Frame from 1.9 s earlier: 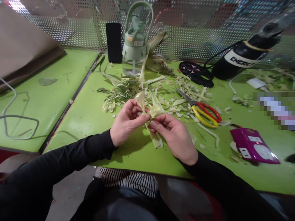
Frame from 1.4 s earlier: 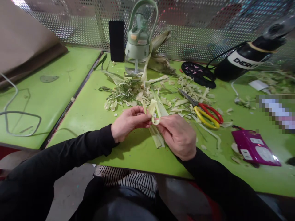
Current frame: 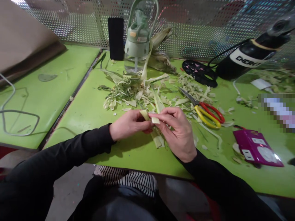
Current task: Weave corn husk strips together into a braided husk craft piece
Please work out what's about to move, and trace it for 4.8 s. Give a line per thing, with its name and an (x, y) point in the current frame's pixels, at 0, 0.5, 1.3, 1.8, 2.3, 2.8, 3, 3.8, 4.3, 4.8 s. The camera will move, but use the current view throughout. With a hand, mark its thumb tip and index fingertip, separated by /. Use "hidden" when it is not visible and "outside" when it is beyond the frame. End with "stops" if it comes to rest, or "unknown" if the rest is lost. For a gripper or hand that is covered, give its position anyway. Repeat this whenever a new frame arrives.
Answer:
knotted corn husk piece: (150, 118) (146, 119) (155, 119) (156, 124) (154, 125) (155, 124) (155, 122) (157, 120) (159, 128) (155, 122)
left hand: (156, 125)/(151, 128) (157, 129)/(155, 131) (158, 126)/(152, 118) (160, 128)/(153, 121) (160, 127)/(153, 124) (156, 128)/(153, 123) (157, 128)/(153, 121) (156, 119)/(148, 118) (160, 132)/(151, 128) (163, 129)/(161, 125)
right hand: (155, 120)/(149, 115) (154, 123)/(151, 122) (160, 121)/(158, 121) (162, 125)/(160, 129) (160, 124)/(159, 128) (161, 127)/(159, 127) (162, 124)/(161, 125) (164, 116)/(164, 117) (159, 117)/(162, 124) (154, 123)/(154, 123)

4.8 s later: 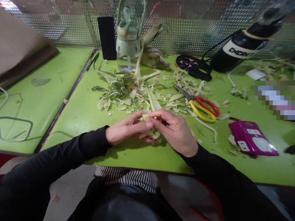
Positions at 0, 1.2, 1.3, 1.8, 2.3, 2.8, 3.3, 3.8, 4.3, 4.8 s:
knotted corn husk piece: (148, 119) (143, 117) (144, 117) (145, 109) (147, 112) (145, 110) (146, 111) (145, 108) (149, 116) (144, 118)
left hand: (155, 126)/(154, 122) (152, 125)/(151, 118) (151, 124)/(151, 118) (147, 113)/(150, 108) (150, 115)/(151, 109) (146, 113)/(150, 106) (147, 112)/(149, 107) (146, 111)/(148, 107) (151, 121)/(155, 110) (153, 126)/(149, 117)
right hand: (147, 120)/(148, 121) (155, 124)/(165, 132) (159, 124)/(169, 132) (143, 117)/(146, 124) (144, 130)/(151, 137) (150, 117)/(149, 119) (152, 119)/(153, 123) (143, 123)/(147, 127) (144, 130)/(150, 139) (151, 122)/(157, 132)

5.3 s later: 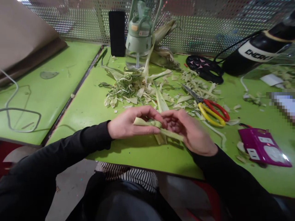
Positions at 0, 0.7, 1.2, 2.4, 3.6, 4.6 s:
knotted corn husk piece: (156, 125) (162, 144) (159, 129) (156, 112) (157, 120) (160, 122)
left hand: (161, 132)/(160, 123) (170, 158)/(170, 148) (161, 128)/(167, 123) (160, 116)/(152, 107) (165, 127)/(160, 121) (166, 130)/(162, 127)
right hand: (173, 112)/(161, 123) (165, 118)/(167, 125) (159, 131)/(155, 124) (165, 116)/(165, 119) (161, 119)/(164, 120) (164, 116)/(167, 117)

